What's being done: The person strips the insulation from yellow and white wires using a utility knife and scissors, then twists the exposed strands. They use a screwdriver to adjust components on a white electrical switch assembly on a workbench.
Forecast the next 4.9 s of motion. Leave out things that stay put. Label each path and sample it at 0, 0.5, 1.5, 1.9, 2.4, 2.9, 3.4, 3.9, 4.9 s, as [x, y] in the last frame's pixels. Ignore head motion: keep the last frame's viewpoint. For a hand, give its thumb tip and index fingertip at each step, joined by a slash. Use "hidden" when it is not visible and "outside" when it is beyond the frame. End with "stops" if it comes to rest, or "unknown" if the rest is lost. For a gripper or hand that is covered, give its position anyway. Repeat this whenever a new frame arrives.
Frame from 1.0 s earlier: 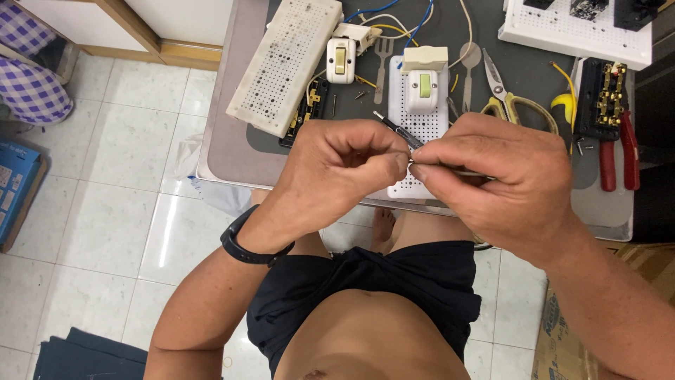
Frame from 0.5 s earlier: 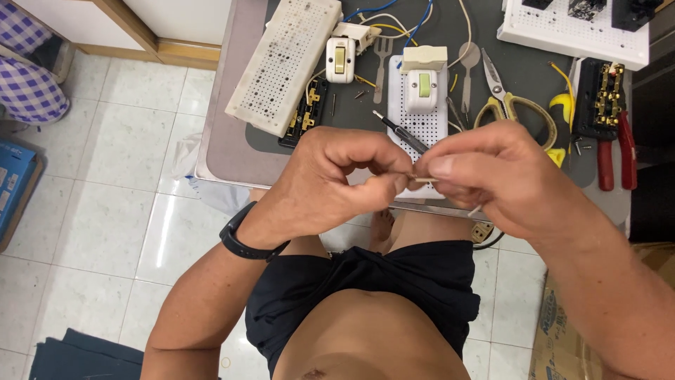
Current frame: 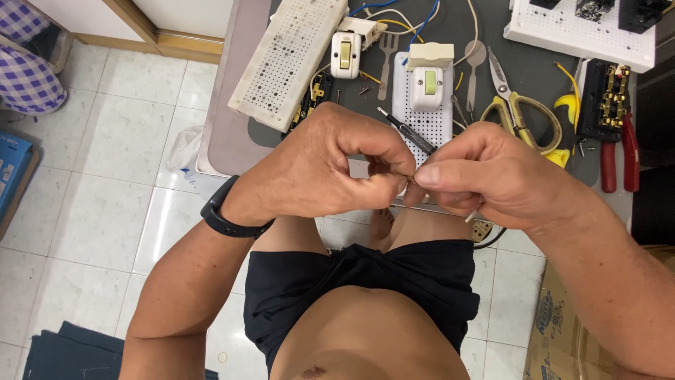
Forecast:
short white wire: [418, 179] [409, 168] [446, 174] [450, 172] [453, 183] [451, 192] [432, 212] [439, 209] [482, 228]
left hand: [386, 178]/[406, 197] [397, 168]/[402, 182] [400, 167]/[398, 187] [412, 168]/[414, 180] [415, 182]/[418, 189] [404, 180]/[410, 199] [427, 215]/[401, 220] [431, 208]/[429, 216] [463, 219]/[437, 223]
right hand: [423, 175]/[412, 200] [418, 169]/[404, 178] [417, 170]/[422, 194] [429, 172]/[423, 186] [432, 181]/[429, 199] [434, 171]/[435, 193] [422, 204]/[419, 216] [455, 193]/[444, 202] [452, 211]/[451, 225]

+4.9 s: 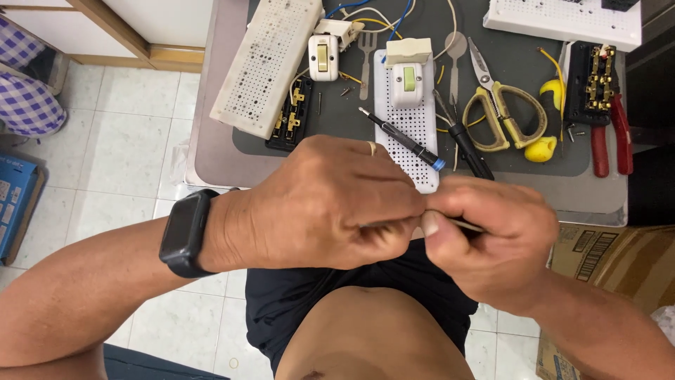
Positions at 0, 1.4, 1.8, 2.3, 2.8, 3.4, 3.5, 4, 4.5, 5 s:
short white wire: [456, 222] [414, 173] [409, 168] [366, 234] [318, 156] [327, 143] [327, 144] [326, 170] [361, 172] [361, 174]
black precision screwdriver with blue cap: [404, 139] [404, 139] [404, 139] [404, 139] [399, 136] [395, 173] [396, 175] [396, 183] [405, 196] [404, 200]
left hand: [432, 214]/[409, 220] [401, 157]/[409, 170] [392, 168]/[411, 153] [360, 206]/[371, 214] [315, 152]/[326, 133] [325, 148]/[336, 125] [327, 149]/[337, 127] [326, 141]/[344, 145] [352, 163]/[361, 161] [363, 173]/[370, 166]
right hand: [429, 206]/[429, 220] [414, 177]/[409, 177] [412, 173]/[406, 173] [365, 223]/[353, 250] [408, 141]/[412, 135] [402, 175]/[408, 168] [402, 174]/[406, 168] [403, 183]/[407, 174] [413, 198]/[409, 197] [411, 203]/[404, 202]

